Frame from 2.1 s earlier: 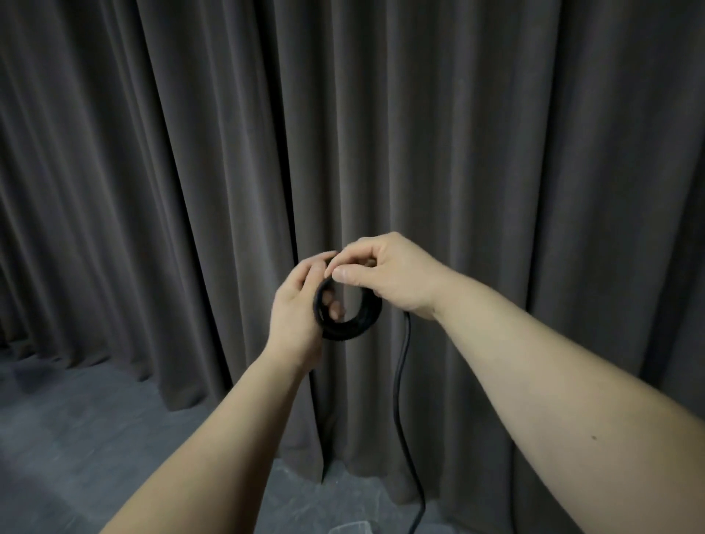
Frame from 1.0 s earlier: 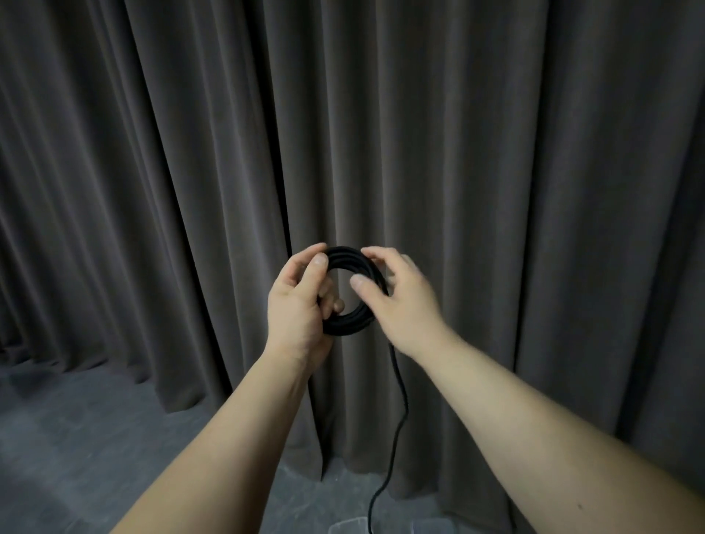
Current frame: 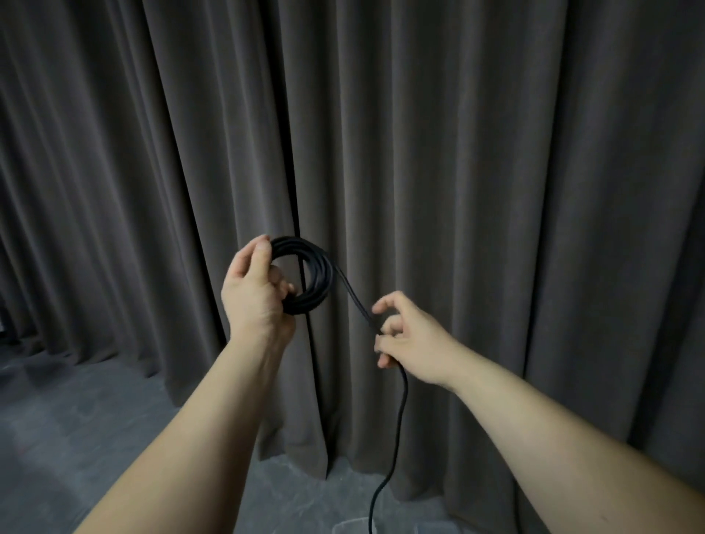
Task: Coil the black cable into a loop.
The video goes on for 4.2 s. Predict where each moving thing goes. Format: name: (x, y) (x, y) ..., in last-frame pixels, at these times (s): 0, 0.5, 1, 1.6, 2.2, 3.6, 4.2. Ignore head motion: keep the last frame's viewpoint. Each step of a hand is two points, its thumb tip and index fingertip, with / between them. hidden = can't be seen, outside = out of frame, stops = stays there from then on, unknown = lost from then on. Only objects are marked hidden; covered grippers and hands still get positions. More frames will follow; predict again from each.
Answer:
black cable: (300, 275) (335, 297) (356, 312) (354, 303) (354, 292) (357, 312) (366, 313)
left hand: (265, 242)/(271, 236) (310, 256)/(333, 257) (318, 269)/(343, 270) (333, 267)/(343, 259) (319, 249)/(336, 251) (331, 272)/(352, 270) (362, 281)/(363, 271)
right hand: (377, 338)/(371, 315) (338, 309)/(316, 313) (355, 287)/(378, 280) (374, 270)/(362, 257) (367, 264)/(365, 247) (329, 293)/(365, 282) (368, 271)/(382, 272)

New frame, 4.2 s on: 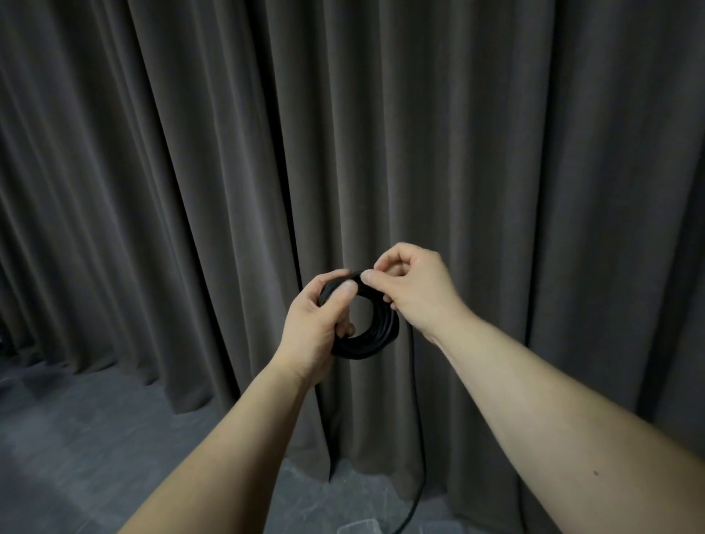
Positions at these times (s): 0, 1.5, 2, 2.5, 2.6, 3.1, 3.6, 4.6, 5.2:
black cable: (359, 317) (352, 298) (345, 308) (352, 317) (355, 314) (348, 304) (275, 283) (351, 311) (348, 302)
left hand: (353, 285)/(354, 275) (318, 253)/(334, 264) (320, 266)/(333, 268) (332, 278)/(349, 276) (344, 281)/(353, 273) (334, 270)/(343, 261) (238, 259)/(243, 254) (319, 264)/(336, 267) (325, 267)/(331, 257)
right hand: (360, 275)/(374, 275) (355, 307)/(365, 250) (334, 353)/(357, 257) (350, 363)/(354, 265) (358, 358)/(358, 264) (342, 350)/(351, 244) (378, 316)/(379, 320) (352, 273)/(362, 277) (381, 266)/(372, 259)

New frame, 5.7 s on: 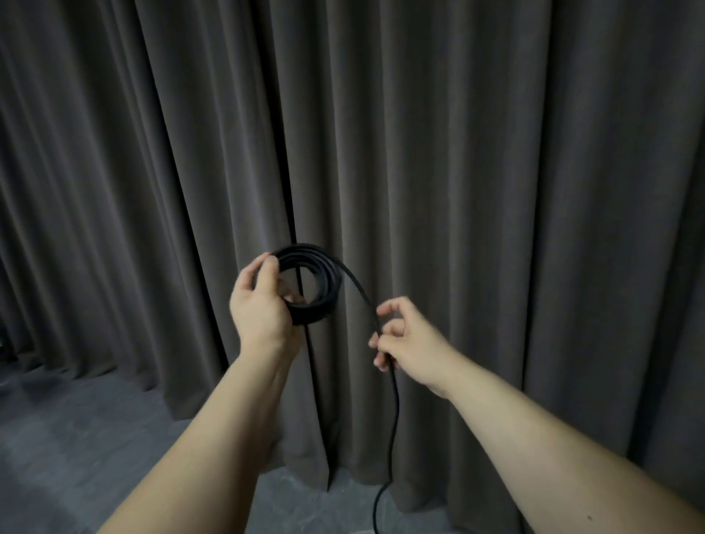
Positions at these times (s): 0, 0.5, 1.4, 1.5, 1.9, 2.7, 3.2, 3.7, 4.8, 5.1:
black cable: (305, 284) (304, 303) (357, 322) (354, 321) (356, 311) (367, 302) (385, 312) (376, 304) (354, 307) (336, 312)
left hand: (271, 260)/(273, 254) (295, 273)/(292, 259) (350, 283)/(349, 279) (345, 290)/(342, 278) (342, 291)/(339, 270) (347, 264)/(358, 265) (356, 274)/(365, 274) (347, 269)/(351, 271) (333, 267)/(342, 266) (329, 293)/(328, 272)
right hand: (376, 339)/(374, 319) (324, 302)/(310, 313) (331, 291)/(379, 287) (344, 289)/(374, 289) (374, 270)/(377, 269) (347, 340)/(385, 253) (403, 297)/(399, 276) (423, 322)/(430, 308) (340, 276)/(353, 273) (343, 277)/(343, 275)

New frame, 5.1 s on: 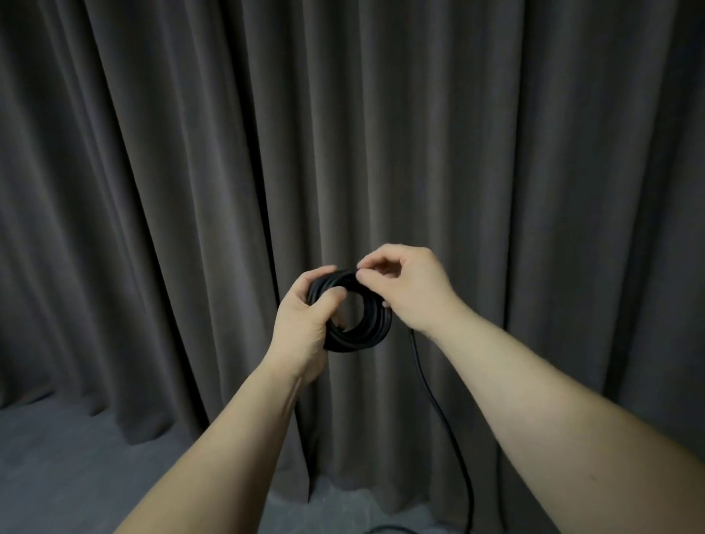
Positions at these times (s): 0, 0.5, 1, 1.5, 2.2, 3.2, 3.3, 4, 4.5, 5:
black cable: (351, 312) (364, 301) (370, 286) (375, 284) (305, 286) (370, 303) (372, 302) (380, 294) (380, 297) (360, 291)
left hand: (344, 291)/(339, 269) (348, 292)/(347, 266) (362, 287)/(357, 253) (372, 275)/(366, 251) (289, 262)/(279, 256) (370, 277)/(359, 269) (370, 281)/(362, 267) (375, 289)/(377, 263) (367, 236)/(378, 268) (330, 244)/(334, 282)
right hand: (357, 274)/(359, 271) (372, 288)/(380, 273) (393, 267)/(382, 246) (389, 257)/(380, 250) (411, 298)/(394, 294) (383, 267)/(376, 265) (381, 263)/(375, 259) (392, 248)/(384, 267) (386, 251)/(378, 259) (378, 293)/(369, 263)

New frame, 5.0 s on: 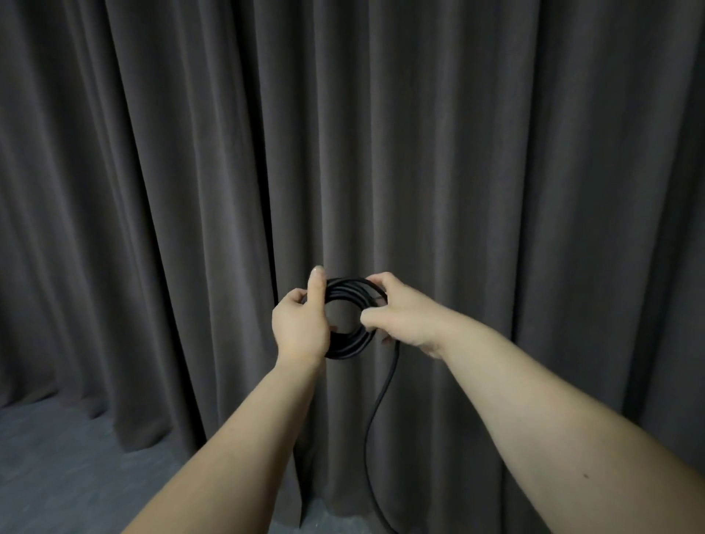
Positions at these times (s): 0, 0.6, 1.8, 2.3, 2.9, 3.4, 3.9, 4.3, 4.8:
black cable: (346, 318) (329, 320) (337, 326) (346, 329) (349, 329) (353, 323) (346, 309) (338, 308) (304, 304)
left hand: (316, 267)/(319, 307) (299, 272)/(301, 313) (307, 278)/(310, 312) (319, 281)/(321, 316) (329, 288)/(335, 306) (336, 279)/(337, 300) (326, 265)/(328, 290) (310, 266)/(315, 291) (266, 263)/(281, 298)
right hand: (363, 322)/(359, 287) (394, 251)/(382, 254) (388, 284)/(380, 267) (408, 273)/(396, 263) (421, 232)/(418, 228) (373, 276)/(368, 282) (374, 276)/(359, 293) (349, 309)/(378, 295) (355, 352)/(341, 341)

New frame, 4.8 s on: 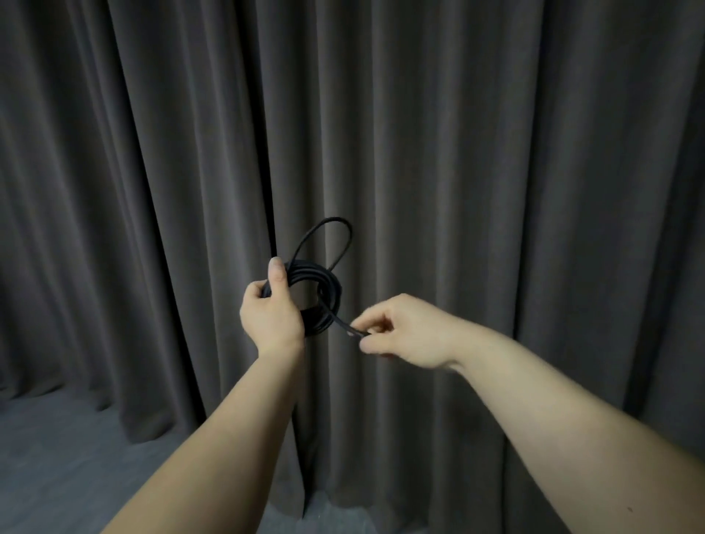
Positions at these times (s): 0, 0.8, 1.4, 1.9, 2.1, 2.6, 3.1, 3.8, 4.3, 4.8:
black cable: (307, 296) (354, 313) (367, 307) (368, 309) (364, 311) (363, 306) (362, 299) (375, 301) (344, 299) (327, 286)
left hand: (270, 256)/(285, 291) (329, 265)/(336, 293) (336, 257)/(346, 288) (348, 259)/(351, 286) (345, 262)/(347, 289) (339, 256)/(344, 286) (347, 263)/(350, 280) (375, 281)/(374, 225) (330, 281)/(330, 252) (312, 269)/(304, 228)
right hand: (358, 344)/(344, 333) (376, 263)/(363, 249) (390, 249)/(377, 261) (384, 249)/(374, 277) (382, 258)/(384, 286) (372, 265)/(365, 295) (372, 281)/(358, 270) (372, 272)/(365, 279) (365, 314)/(387, 280) (404, 249)/(394, 263)

